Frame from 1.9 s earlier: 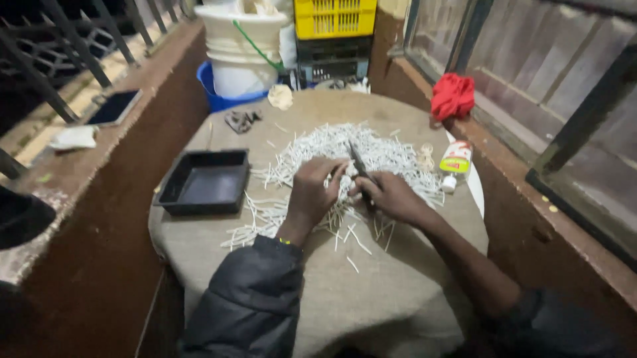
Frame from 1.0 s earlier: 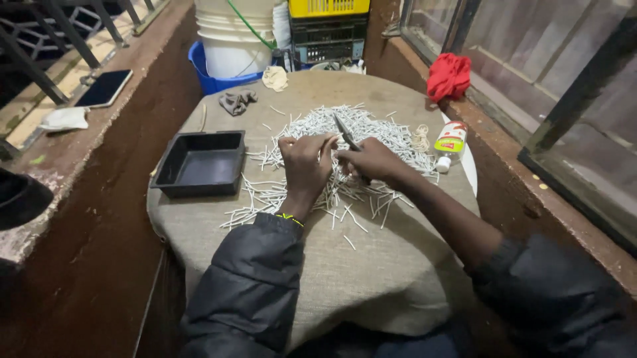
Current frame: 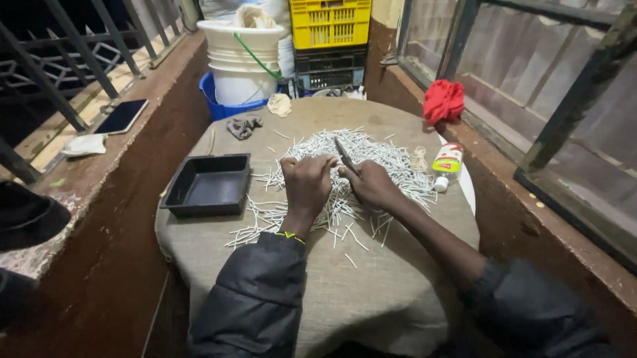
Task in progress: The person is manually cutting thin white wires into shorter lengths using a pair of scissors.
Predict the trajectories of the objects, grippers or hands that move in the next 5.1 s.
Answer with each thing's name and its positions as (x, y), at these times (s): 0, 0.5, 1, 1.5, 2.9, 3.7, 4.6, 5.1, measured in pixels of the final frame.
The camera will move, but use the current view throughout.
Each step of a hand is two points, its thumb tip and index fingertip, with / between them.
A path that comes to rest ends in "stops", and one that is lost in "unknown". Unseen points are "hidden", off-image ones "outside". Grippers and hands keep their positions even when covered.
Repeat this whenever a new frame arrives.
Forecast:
dark metal scissor-like cutters: (346, 160) (346, 162) (344, 159) (346, 167) (347, 161) (375, 142) (421, 160) (405, 183)
left hand: (334, 157)/(333, 162) (333, 157)/(337, 159) (330, 157)/(332, 157) (323, 156)/(326, 158) (322, 156)/(330, 166) (305, 181)/(300, 186) (325, 213)/(317, 183) (296, 167)/(299, 161)
right hand: (341, 171)/(352, 189) (340, 171)/(360, 196) (335, 173)/(355, 192) (354, 187)/(360, 187) (337, 171)/(346, 182) (371, 153)/(374, 165) (412, 164)/(397, 170) (393, 186)/(382, 192)

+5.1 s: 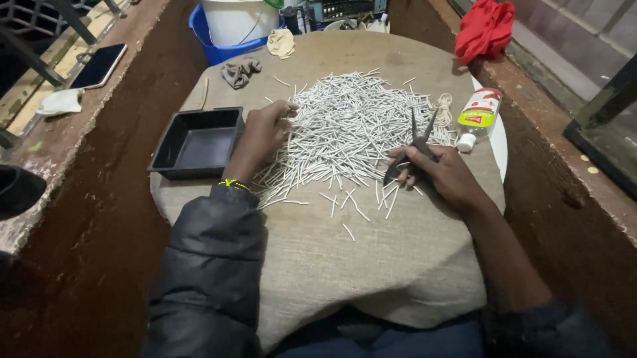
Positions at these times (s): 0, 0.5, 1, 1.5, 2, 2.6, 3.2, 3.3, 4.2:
dark metal scissor-like cutters: (419, 144) (420, 144) (419, 145) (419, 145) (432, 132) (378, 119) (360, 111) (357, 109) (354, 106)
thin white wire piece: hidden hidden hidden hidden (284, 121) (344, 100) (348, 108) (348, 110) (342, 109)
left hand: (292, 123)/(296, 115) (259, 100)/(267, 80) (281, 119)/(280, 95) (279, 174)/(286, 166) (288, 122)/(287, 115) (347, 104)/(340, 96) (354, 114)/(340, 115) (356, 115)/(337, 113) (343, 110)/(338, 122)
right hand: (404, 148)/(391, 154) (407, 148)/(392, 152) (405, 148)/(391, 153) (404, 150)/(390, 155) (418, 136)/(397, 129) (366, 128)/(373, 136) (341, 135)/(355, 143) (338, 133)/(348, 142) (348, 118)/(355, 143)

